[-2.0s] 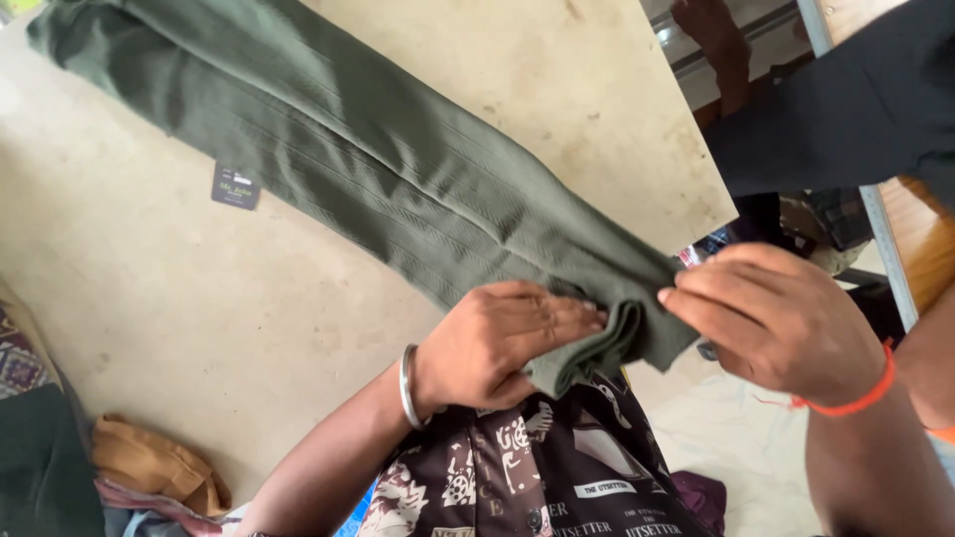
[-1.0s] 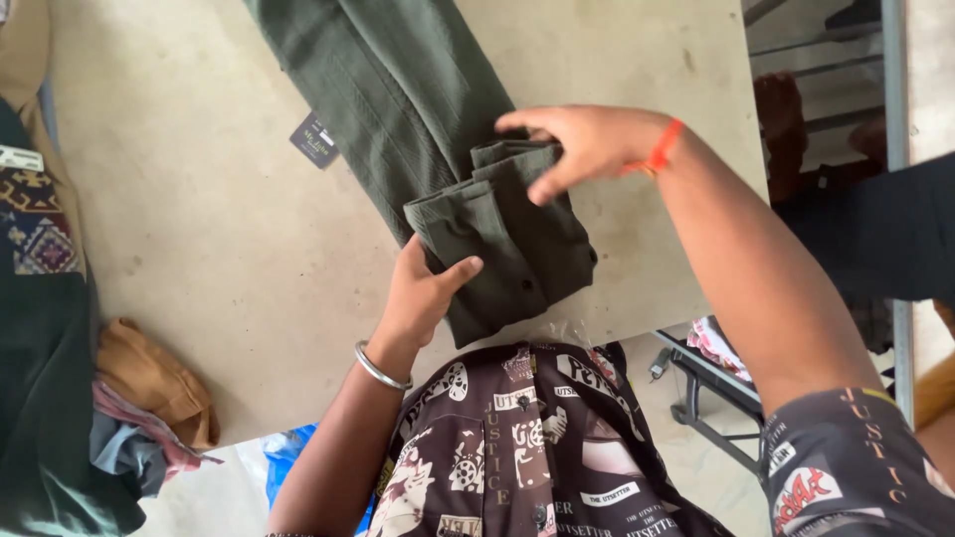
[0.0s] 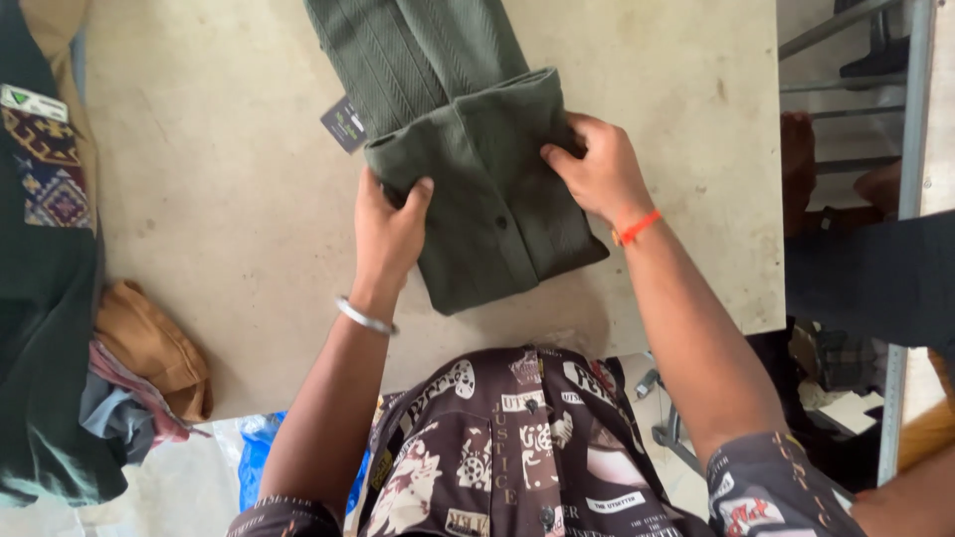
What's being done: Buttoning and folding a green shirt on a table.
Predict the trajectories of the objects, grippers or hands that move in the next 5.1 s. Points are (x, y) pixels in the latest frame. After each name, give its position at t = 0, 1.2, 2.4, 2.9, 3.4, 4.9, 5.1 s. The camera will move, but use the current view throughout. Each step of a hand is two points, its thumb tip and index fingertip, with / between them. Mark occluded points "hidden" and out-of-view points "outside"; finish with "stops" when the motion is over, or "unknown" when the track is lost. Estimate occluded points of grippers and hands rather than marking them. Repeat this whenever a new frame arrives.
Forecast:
olive green button-up shirt: (460, 134) (496, 143) (508, 165) stops
left hand: (427, 180)/(405, 156) (520, 211)/(512, 148) (451, 215)/(437, 168) (481, 183)/(471, 129) (515, 176)/(511, 112) (470, 332)/(464, 282) (444, 313)/(456, 281)
right hand: (548, 153)/(549, 131) (527, 219)/(528, 167) (598, 232)/(583, 175) (558, 158)/(597, 103) (528, 171)/(530, 112) (570, 329)/(578, 282) (577, 326)/(578, 286)

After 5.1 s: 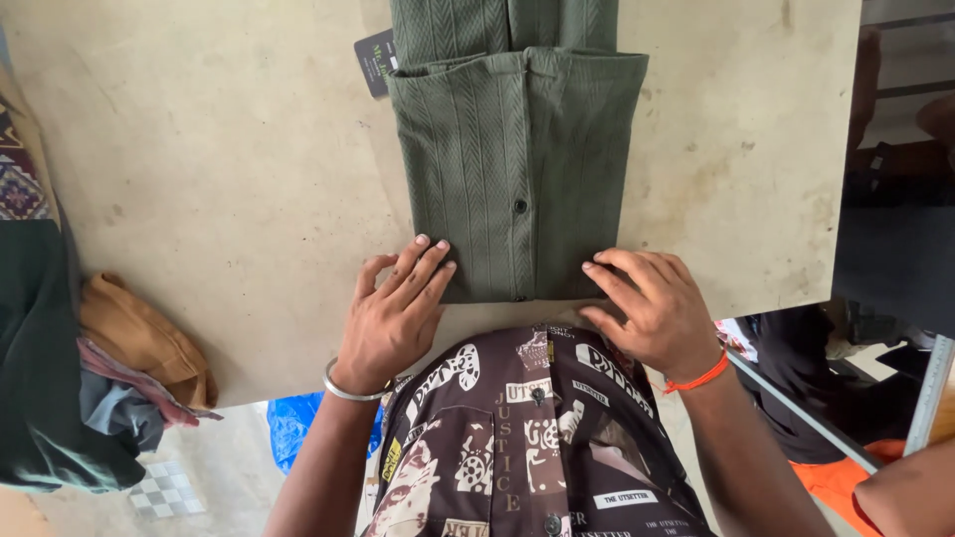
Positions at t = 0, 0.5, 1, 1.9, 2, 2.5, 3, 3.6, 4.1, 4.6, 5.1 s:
olive green button-up shirt: (516, 137) (515, 144) (506, 181) (508, 174) (508, 176) (525, 177) (525, 177) (504, 171) (505, 169) (583, 113) (591, 65)
left hand: (436, 300)/(448, 266) (427, 287)/(439, 276) (423, 346)/(421, 341) (384, 124)/(369, 65) (384, 103)/(370, 60) (520, 211)/(513, 135) (528, 192)/(522, 115) (337, 256)/(339, 231) (340, 260)/(342, 235) (338, 264)/(342, 242) (330, 260)/(335, 236)
right hand: (584, 313)/(586, 269) (598, 296)/(591, 271) (644, 338)/(630, 329) (646, 63)/(637, 48) (623, 36)/(614, 21) (524, 198)/(541, 117) (506, 190)/(520, 110) (506, 290)/(480, 266) (516, 278)/(476, 235) (643, 84)/outside (717, 55)/(754, 8)

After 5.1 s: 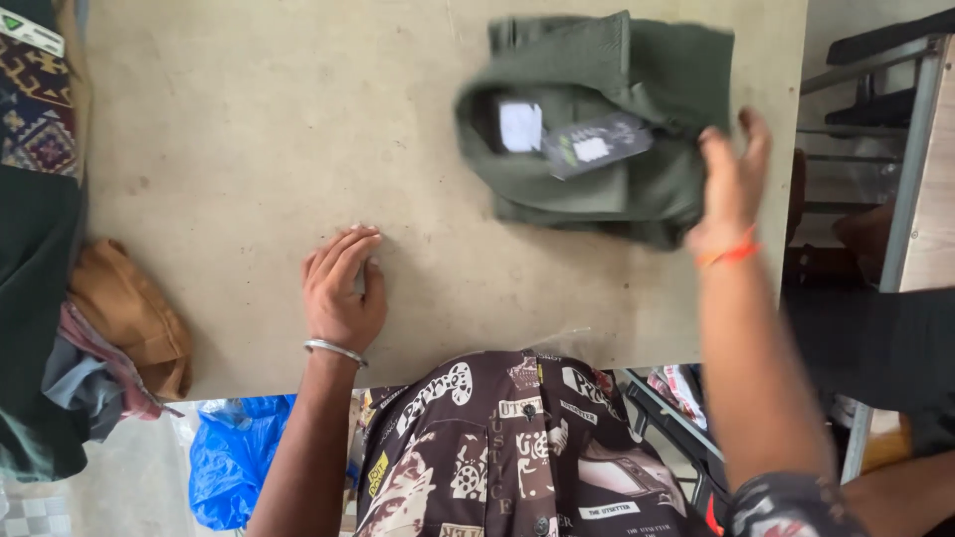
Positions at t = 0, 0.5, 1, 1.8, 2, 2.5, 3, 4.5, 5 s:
olive green button-up shirt: (604, 131) (511, 169) (547, 200) (543, 195) (543, 195) (543, 195) (543, 195) (543, 195) (522, 133)
clear plastic bag: hidden hidden hidden hidden hidden hidden hidden (501, 357) (480, 367)
left hand: (368, 262)/(378, 240) (417, 217)/(397, 180) (467, 269)/(428, 209) (514, 198)/(489, 127) (517, 191)/(490, 124) (529, 225)/(500, 159) (534, 197)/(511, 125) (453, 204)/(433, 192) (429, 206)/(423, 188)
right hand: (711, 133)/(739, 104) (597, 295)/(596, 290) (592, 291)/(619, 251) (566, 208)/(605, 147) (565, 200)/(596, 141) (562, 236)/(587, 184) (541, 215)/(557, 184) (561, 342)/(580, 340) (558, 332)/(577, 335)

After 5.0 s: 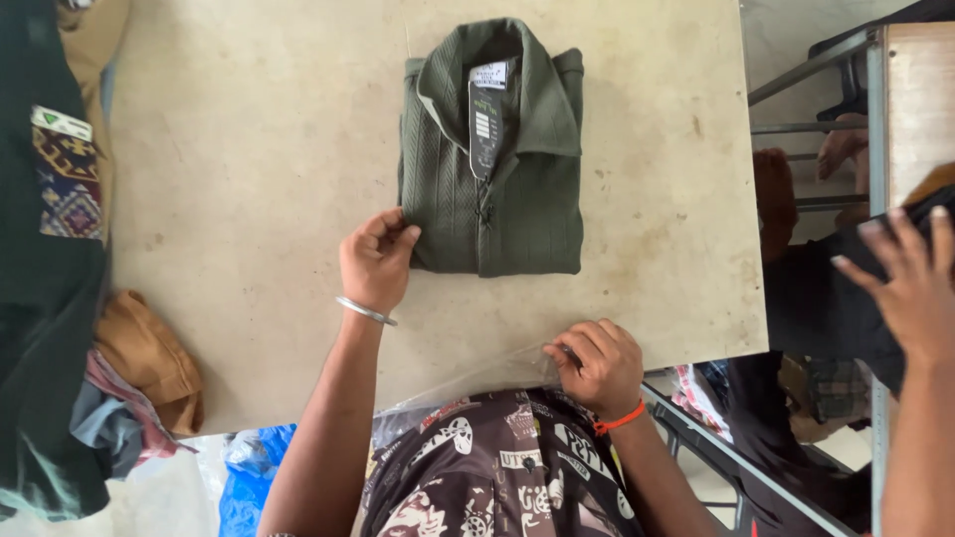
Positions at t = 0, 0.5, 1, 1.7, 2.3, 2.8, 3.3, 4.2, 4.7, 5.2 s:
olive green button-up shirt: (492, 157) (492, 154) (515, 157) (515, 157) (515, 157) (515, 157) (515, 157) (671, 232) (643, 313) (629, 316)
clear plastic bag: (470, 380) (473, 382) (476, 379) (495, 377) (526, 375) (194, 167) (313, 235) (333, 190) (358, 176) (364, 161)
left hand: (415, 230)/(409, 215) (411, 224)/(405, 222) (371, 221)/(378, 213) (503, 224)/(473, 161) (451, 372)/(475, 348) (134, 346)/(134, 346) (252, 316)/(210, 303) (457, 292)/(419, 233) (475, 307)/(440, 219) (458, 266)/(444, 218)
right hand: (544, 342)/(564, 344) (546, 336)/(564, 341) (550, 334)/(567, 340) (567, 342)/(578, 346) (667, 407)/(740, 377) (557, 369)/(605, 266) (589, 218)/(645, 184) (695, 296)/(688, 282) (660, 375)/(634, 357) (649, 336)/(680, 226)

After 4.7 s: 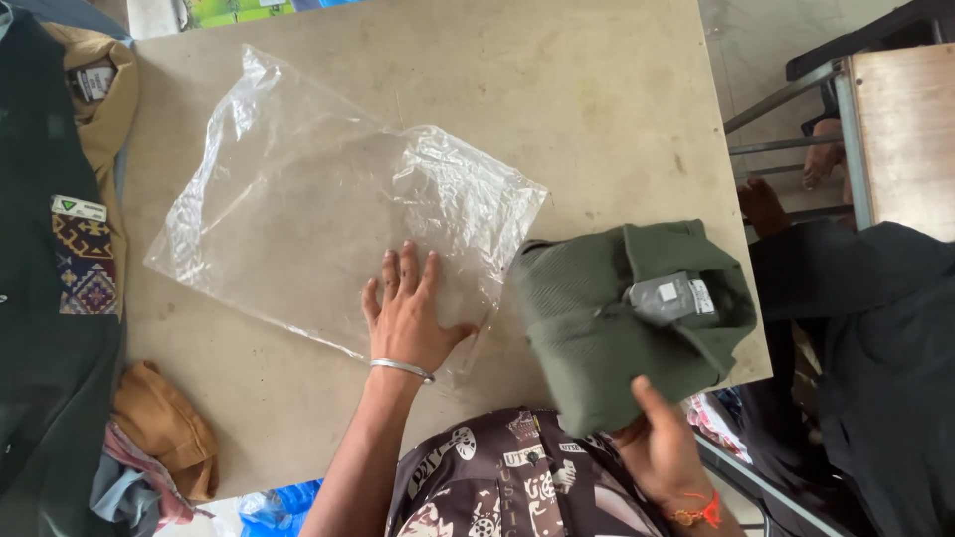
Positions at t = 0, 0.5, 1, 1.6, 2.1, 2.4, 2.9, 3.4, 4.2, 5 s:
olive green button-up shirt: (630, 321) (606, 320) (624, 326) (577, 311) (570, 316) (569, 318) (562, 314) (566, 296) stops
clear plastic bag: (351, 224) (355, 210) (371, 210) (353, 202) (340, 193) (356, 190) (373, 193) (344, 209) (321, 233) (322, 226)
left hand: (471, 333)/(429, 254) (450, 296)/(432, 252) (428, 292)/(437, 262) (432, 290)/(439, 257) (439, 290)/(435, 267) (430, 279)/(432, 261) (455, 314)/(464, 291) (448, 348)/(424, 288) (449, 350)/(435, 299) (476, 285)/(442, 232)
right hand: (658, 380)/(631, 366) (627, 338)/(639, 232) (619, 299)/(596, 242) (580, 280)/(578, 236) (568, 273)/(562, 254) (582, 275)/(581, 266) (573, 274)/(569, 250) (532, 303)/(559, 242) (493, 350)/(490, 318) (575, 272)/(590, 228)

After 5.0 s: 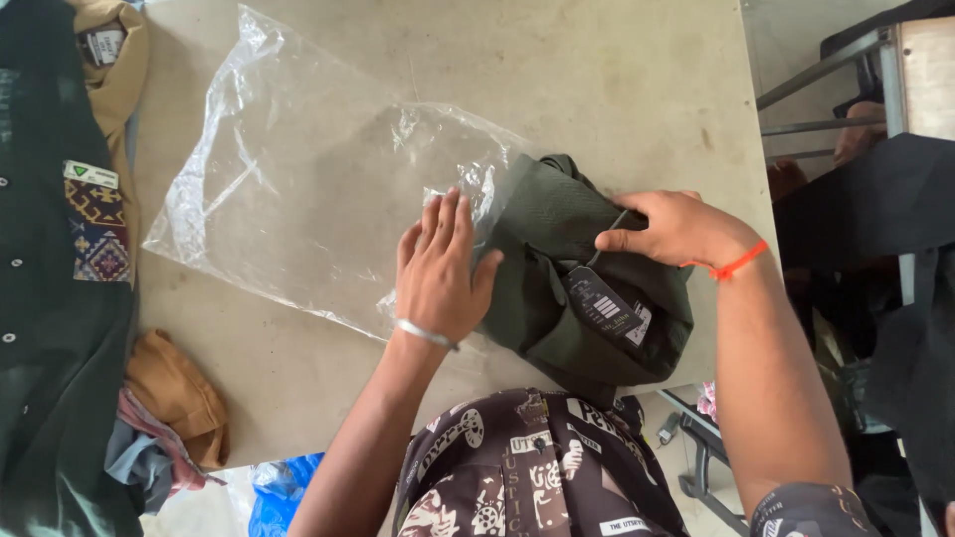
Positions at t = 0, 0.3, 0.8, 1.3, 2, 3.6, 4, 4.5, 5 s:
olive green button-up shirt: (579, 276) (580, 274) (545, 251) (517, 243) (510, 245) (519, 305) (492, 312) (383, 134) hidden
clear plastic bag: (340, 186) (351, 174) (331, 148) (423, 94) (492, 106) (499, 257) (484, 293) (341, 139) hidden
left hand: (493, 254)/(461, 198) (485, 240)/(489, 196) (491, 239)/(507, 192) (458, 228)/(469, 195) (406, 256)/(358, 220) (426, 442)/(424, 422) (328, 439)/(320, 408) (98, 232)/(64, 193) (368, 156)/(348, 119)
right hand: (595, 246)/(613, 204) (591, 251)/(591, 224) (547, 200)/(564, 167) (547, 199)/(565, 179) (579, 218)/(599, 209) (643, 398)/(632, 395) (695, 312)/(704, 317) (794, 13)/(784, 44) unknown

